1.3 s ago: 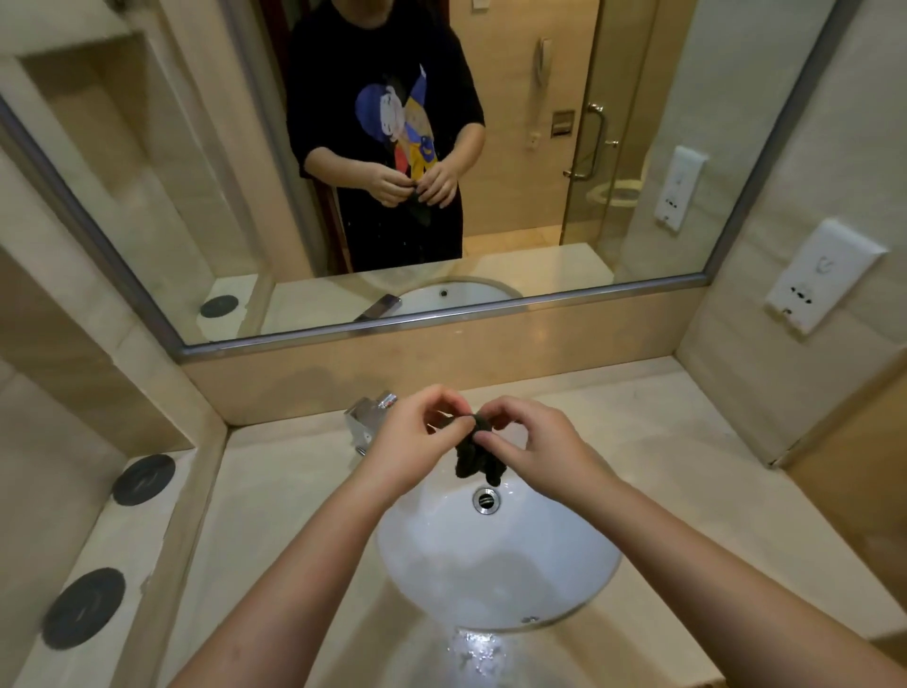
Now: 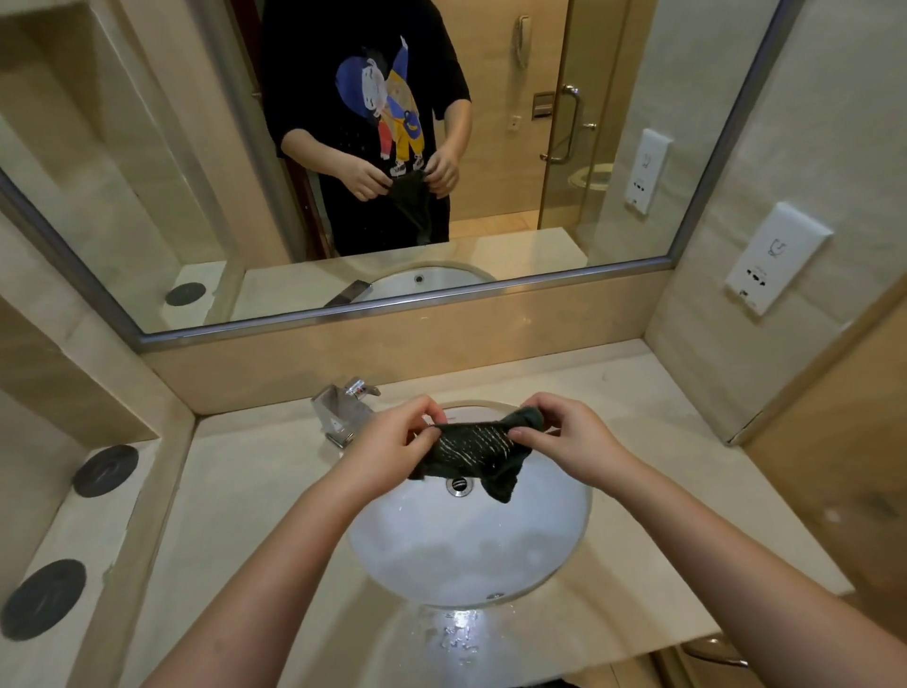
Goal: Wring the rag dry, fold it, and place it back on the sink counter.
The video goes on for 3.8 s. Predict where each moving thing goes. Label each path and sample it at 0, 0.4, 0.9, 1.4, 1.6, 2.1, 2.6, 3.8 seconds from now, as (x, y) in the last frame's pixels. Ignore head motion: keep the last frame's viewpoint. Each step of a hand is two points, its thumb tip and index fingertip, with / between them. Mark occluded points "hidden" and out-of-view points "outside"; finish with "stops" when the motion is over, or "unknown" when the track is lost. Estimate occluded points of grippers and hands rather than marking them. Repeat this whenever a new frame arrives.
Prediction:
dark green rag: (475, 450) (538, 408) (622, 384) (670, 378) (667, 376) (703, 399) (681, 510) (661, 504)
left hand: (435, 428)/(444, 428) (474, 382)/(483, 384) (564, 365)/(565, 362) (581, 352)/(590, 347) (594, 353)/(598, 348) (632, 386)/(634, 379) (616, 542)/(618, 537) (603, 450)/(594, 441)
right hand: (509, 435)/(520, 429) (600, 387)/(609, 381) (684, 363)/(682, 356) (722, 349)/(722, 339) (732, 355)/(729, 347) (768, 394)/(766, 382) (753, 566)/(741, 552) (720, 464)/(725, 458)

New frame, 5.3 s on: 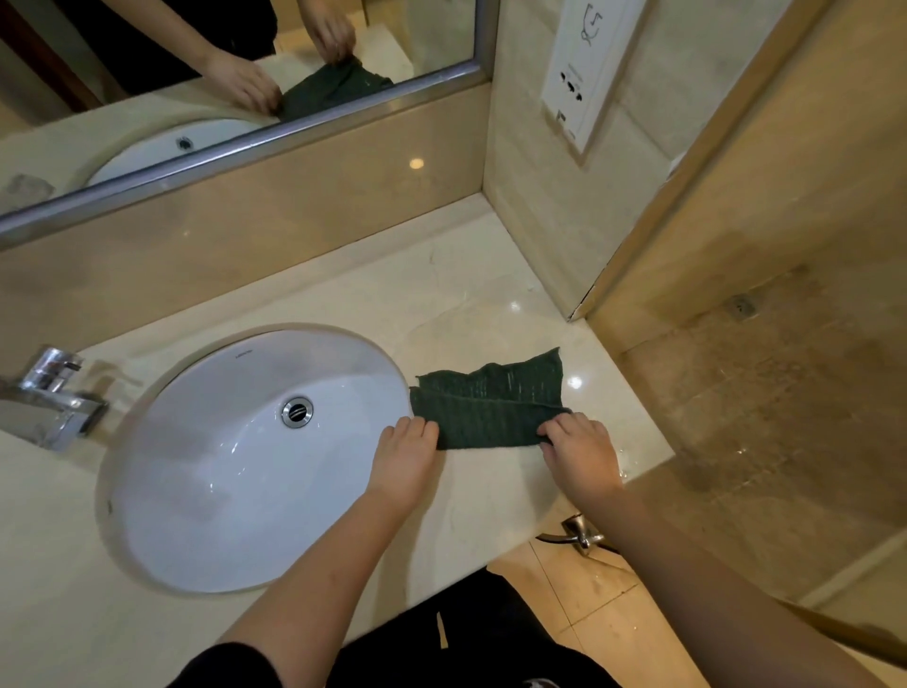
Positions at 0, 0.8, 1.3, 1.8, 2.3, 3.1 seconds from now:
dark green rag: (490, 406) (488, 373) (499, 359) (552, 355) (535, 359) (471, 225)
left hand: (414, 464)/(427, 448) (434, 388)/(416, 382) (434, 361)/(431, 353) (557, 364)/(548, 333) (506, 407)/(508, 367) (457, 270)/(452, 238)
right hand: (542, 438)/(536, 425) (506, 402)/(490, 378) (550, 389)/(539, 353) (581, 394)/(566, 367) (539, 407)/(523, 364) (478, 259)/(466, 231)

